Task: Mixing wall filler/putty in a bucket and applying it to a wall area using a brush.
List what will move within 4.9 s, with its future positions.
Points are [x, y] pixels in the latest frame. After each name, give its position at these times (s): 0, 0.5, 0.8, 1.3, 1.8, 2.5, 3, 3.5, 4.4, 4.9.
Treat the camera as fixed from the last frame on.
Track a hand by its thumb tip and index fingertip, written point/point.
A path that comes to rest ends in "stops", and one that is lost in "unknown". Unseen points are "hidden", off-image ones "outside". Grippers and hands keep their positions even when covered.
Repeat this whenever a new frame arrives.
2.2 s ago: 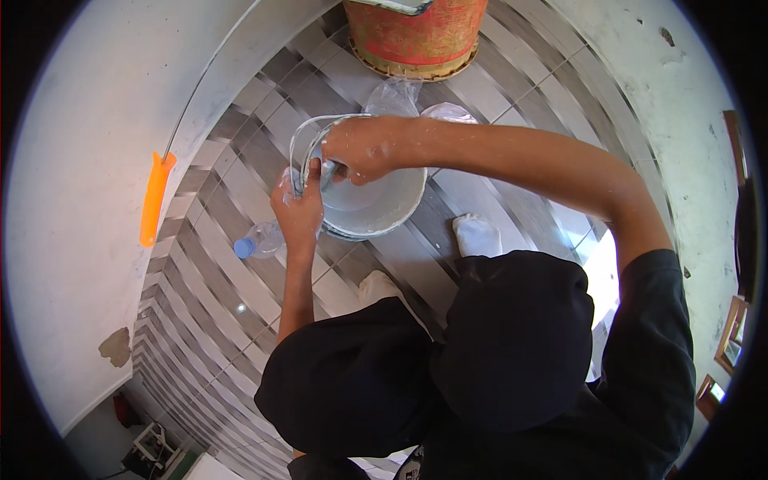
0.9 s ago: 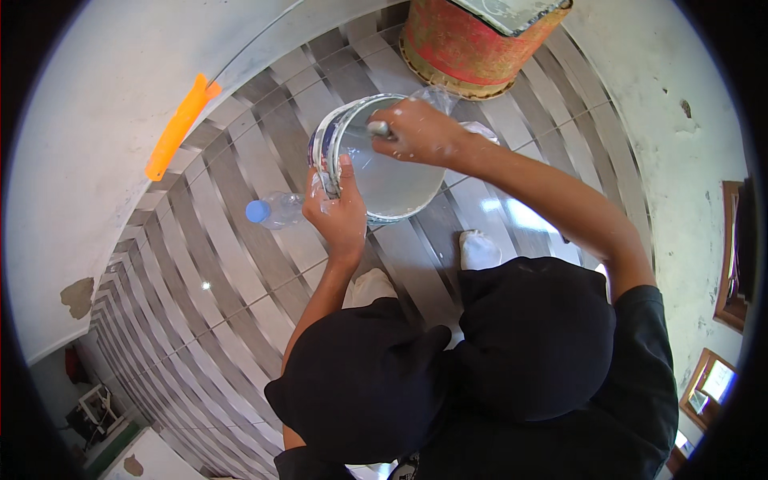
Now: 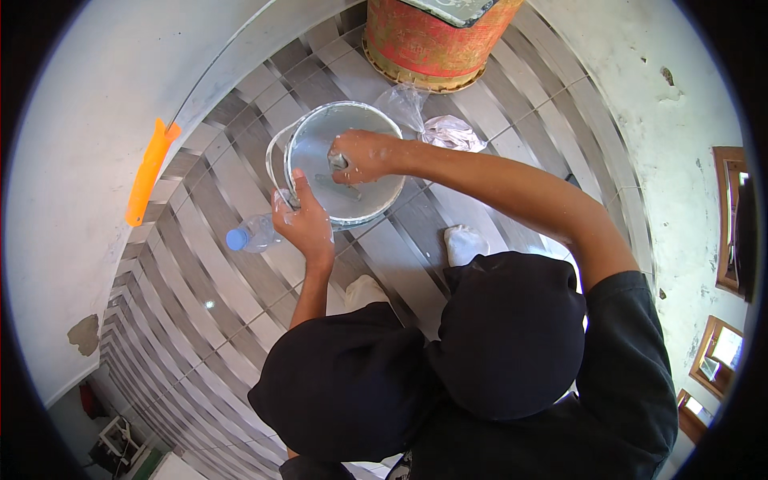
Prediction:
white paint bucket: [344, 164] [348, 160] [347, 161] [347, 158] [352, 159] [358, 154] [362, 155] [367, 150] [375, 144] [363, 142]
putty-coated brush: [341, 166] [344, 169] [327, 158] [347, 173] [351, 147] [367, 138] [365, 146] [381, 163] [353, 150] [333, 145]
left hand: [295, 172]/[301, 189] [298, 168]/[307, 185] [295, 169]/[302, 187] [298, 166]/[307, 182] [319, 154]/[312, 155] [322, 140]/[316, 144] [323, 135]/[317, 138] [327, 136]/[321, 142] [332, 126]/[327, 136] [312, 132]/[312, 144]
right hand: [337, 178]/[338, 165] [348, 181]/[351, 166] [328, 170]/[329, 158] [358, 183]/[356, 172] [353, 153]/[345, 147] [368, 137]/[353, 133] [378, 145]/[362, 144] [398, 158]/[393, 159] [375, 151]/[367, 151] [348, 154]/[340, 143]

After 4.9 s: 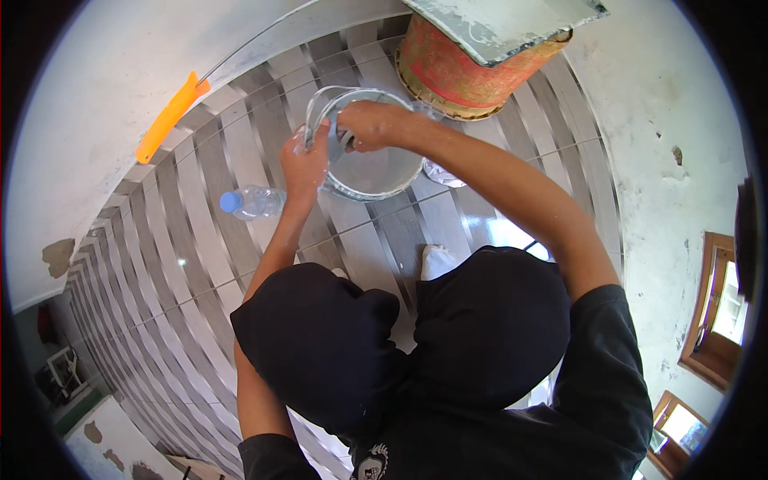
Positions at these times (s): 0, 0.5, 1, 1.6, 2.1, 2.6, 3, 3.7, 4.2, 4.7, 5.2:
white paint bucket: [370, 145] [355, 153] stops
putty-coated brush: [342, 140] [328, 145] [329, 155] stops
plastic bag of white filler: [443, 173] [443, 173] [443, 173] [449, 158] [461, 158] [455, 186] [389, 175] [371, 170] [362, 163] [352, 157] [361, 153]
left hand: [326, 123]/[323, 134] [304, 142]/[306, 167] [300, 151]/[297, 173] [304, 195]/[284, 189] [428, 247]/[424, 216] [489, 245]/[473, 163] [480, 210]/[465, 177] [464, 172]/[457, 165] [461, 167]/[463, 161] [468, 167]/[470, 164] [473, 174]/[474, 166]
right hand: [353, 152]/[348, 140] [328, 146]/[339, 140] [469, 152]/[472, 146] [462, 166]/[464, 158] [479, 173]/[481, 169] [493, 184]/[494, 179] [416, 158]/[426, 154] [389, 163]/[403, 155] [383, 165]/[398, 154] [381, 157]/[399, 145] [386, 155]/[403, 142]

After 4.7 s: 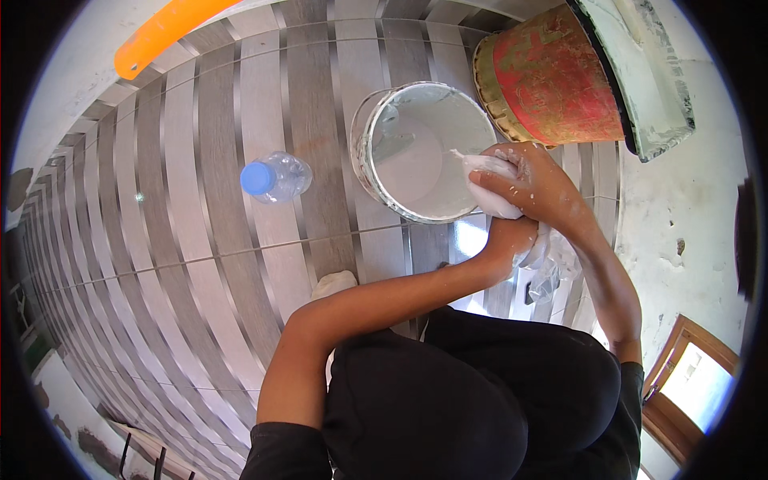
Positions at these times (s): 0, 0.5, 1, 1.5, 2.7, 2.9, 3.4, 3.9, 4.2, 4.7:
plastic bag of white filler: [493, 188] [504, 193] [508, 196] [498, 204] [494, 198] [492, 211] [487, 214] [489, 214] [490, 206] [498, 209]
left hand: [540, 213]/[539, 208] [543, 222]/[542, 212] [553, 227]/[545, 209] [549, 236]/[545, 224] [537, 232]/[540, 229] [537, 243]/[538, 240] [532, 247]/[535, 244] [532, 247]/[535, 246] [533, 241]/[534, 240] [541, 239]/[537, 232]
right hand: [479, 179]/[488, 165] [489, 181]/[498, 167] [497, 184]/[507, 165] [487, 192]/[495, 175] [482, 186]/[485, 175] [480, 197]/[484, 185] [477, 200]/[480, 189] [478, 202]/[481, 189] [481, 193]/[483, 184] [485, 196]/[491, 182]

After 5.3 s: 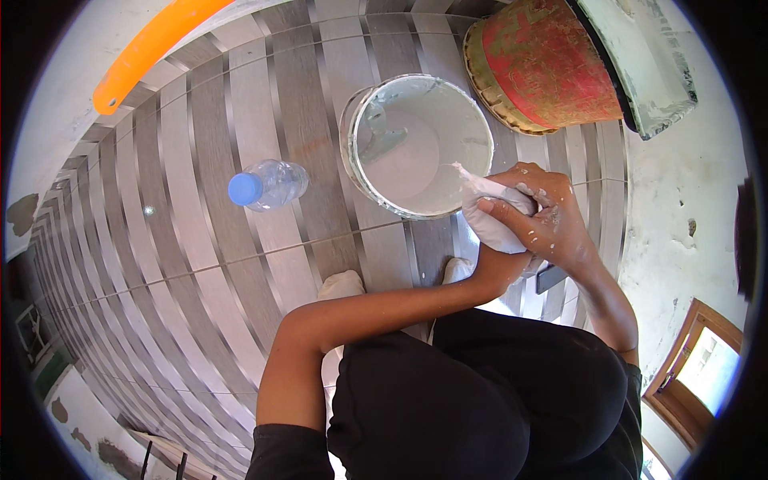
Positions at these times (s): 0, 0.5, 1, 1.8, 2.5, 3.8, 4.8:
plastic bag of white filler: [494, 214] [498, 216] [510, 212] [496, 209] [503, 211] [518, 184] [602, 227]
left hand: [542, 242]/[525, 210] [537, 230]/[515, 199] [542, 230]/[516, 199] [528, 222]/[510, 202] [527, 223]/[504, 199] [490, 206]/[486, 162] [348, 189]/[323, 180]
right hand: [486, 211]/[486, 189] [510, 205]/[504, 193] [533, 197]/[525, 186] [502, 177]/[498, 166] [530, 196]/[525, 181] [507, 196]/[506, 186] [418, 150]/[427, 128]

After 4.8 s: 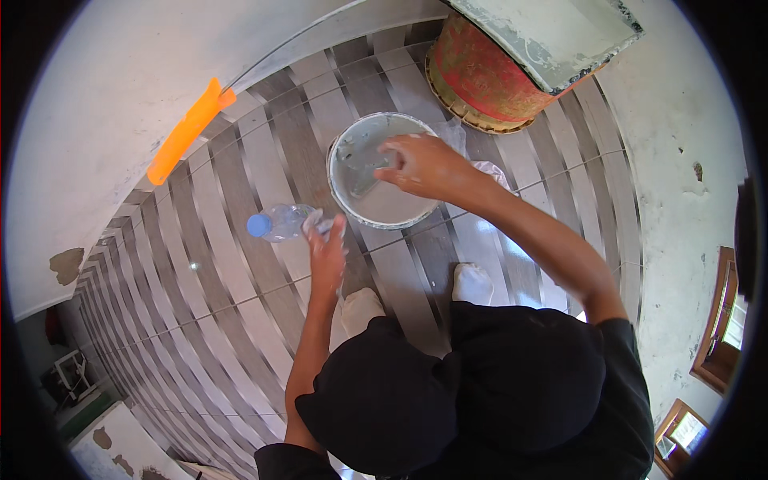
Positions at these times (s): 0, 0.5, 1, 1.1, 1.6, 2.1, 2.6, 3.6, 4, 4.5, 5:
white paint bucket: [385, 170] [383, 172] [386, 174] [386, 174] [390, 173] [388, 177] [396, 186] [425, 191] [430, 192] [431, 192] [437, 193]
putty-coated brush: [364, 170] [350, 167] [383, 176] [381, 187] [384, 171] [389, 192] [390, 211] [415, 203] [396, 174] [403, 194] [399, 181]
left hand: [339, 218]/[323, 215] [357, 197]/[340, 191] [345, 186]/[339, 201] [344, 184]/[338, 200] [343, 180]/[340, 195] [343, 183]/[338, 191] [351, 188]/[346, 191] [378, 181]/[372, 183] [379, 181]/[374, 174] [373, 179]/[367, 193] [376, 184]/[371, 195]
right hand: [382, 176]/[389, 155] [358, 181]/[362, 163] [391, 183]/[394, 174] [395, 191]/[398, 180] [389, 179]/[391, 167] [403, 190]/[403, 184] [408, 205]/[405, 198] [432, 199]/[426, 194] [417, 177]/[410, 172] [422, 196]/[417, 189] [421, 193]/[420, 184]

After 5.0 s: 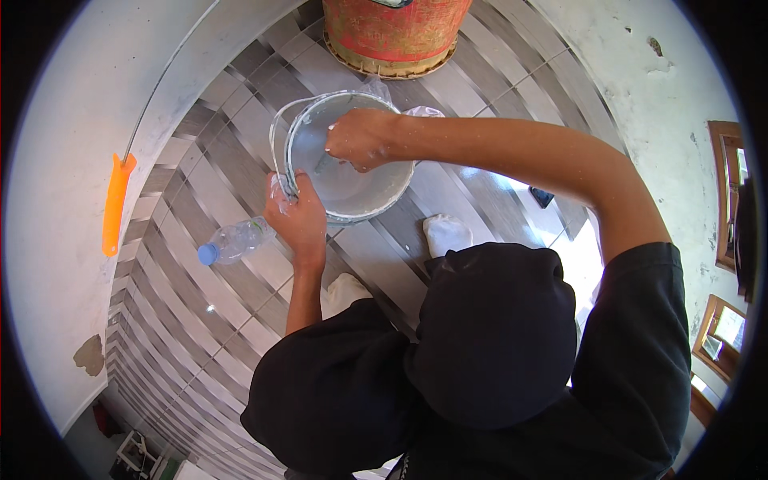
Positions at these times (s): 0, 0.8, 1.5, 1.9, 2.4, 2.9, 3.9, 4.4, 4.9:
white paint bucket: [349, 157] [356, 160] [349, 165] [349, 163] [351, 163] [348, 160] [205, 319] hidden hidden
putty-coated brush: [328, 158] [332, 156] [341, 162] [346, 166] [355, 169] [352, 163] [266, 314] hidden hidden
left hand: [298, 170]/[298, 183] [304, 171]/[302, 178] [300, 171]/[297, 180] [303, 174]/[299, 172] [306, 173]/[299, 165] [306, 168]/[301, 171] [191, 368]/[171, 338] unknown
right hand: [355, 161]/[351, 153] [337, 171]/[340, 156] [340, 157]/[335, 156] [365, 161]/[360, 158] [366, 167]/[360, 161] [361, 166]/[361, 157] [266, 313]/[253, 283] unknown

